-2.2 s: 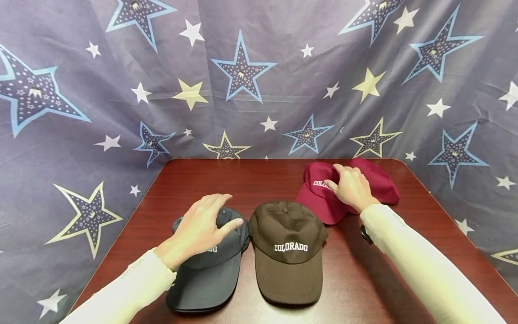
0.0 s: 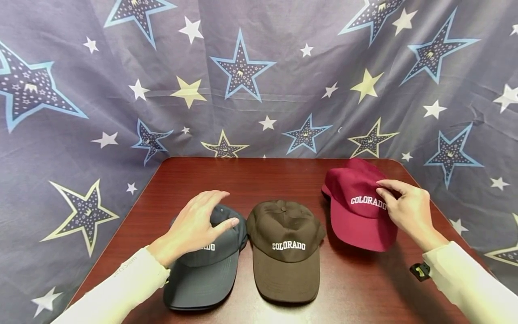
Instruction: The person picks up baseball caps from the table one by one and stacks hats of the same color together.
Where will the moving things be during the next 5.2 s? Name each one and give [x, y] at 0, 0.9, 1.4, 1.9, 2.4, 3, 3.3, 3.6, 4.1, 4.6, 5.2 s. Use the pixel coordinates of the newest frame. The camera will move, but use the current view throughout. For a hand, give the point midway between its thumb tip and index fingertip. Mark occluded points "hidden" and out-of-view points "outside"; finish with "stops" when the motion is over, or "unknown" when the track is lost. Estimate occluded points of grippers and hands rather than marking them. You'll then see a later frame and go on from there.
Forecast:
maroon Colorado baseball cap: [362, 207] [371, 237] [372, 251] [373, 258] stops
right hand: [369, 184] [377, 211] [377, 224] [374, 231] [374, 229] [373, 228] [373, 227] [373, 221] [371, 198] [369, 181] [362, 173]

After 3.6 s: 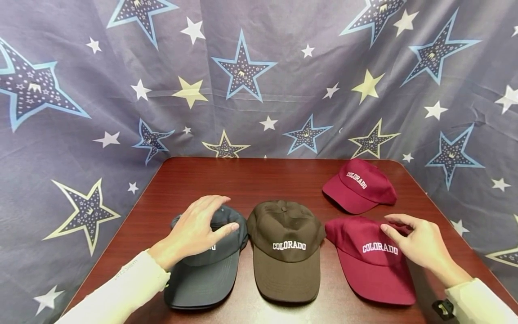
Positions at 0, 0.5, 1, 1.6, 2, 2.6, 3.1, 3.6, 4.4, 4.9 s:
maroon Colorado baseball cap: [359, 186] [359, 186] [359, 186] [359, 186] [359, 186] [359, 186] [359, 186] [337, 183] [332, 175] [322, 168]
right hand: [374, 221] [372, 199] [369, 182] [363, 174] [359, 173] [352, 173] [353, 173] [356, 184] [357, 169] [361, 164]

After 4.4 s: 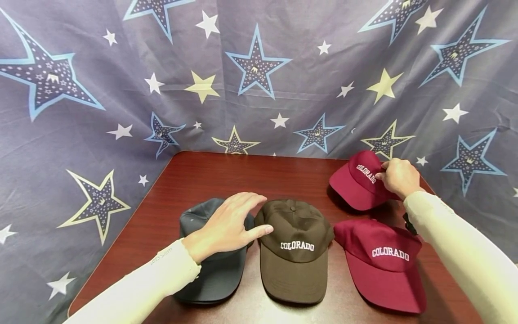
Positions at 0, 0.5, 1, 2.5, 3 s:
maroon Colorado baseball cap: [363, 180] [367, 174] [372, 180] [393, 234] [387, 248]
left hand: [262, 213] [261, 214] [263, 213] [276, 217] [279, 218]
right hand: [370, 171] [375, 166] [383, 169] [401, 214] [395, 228]

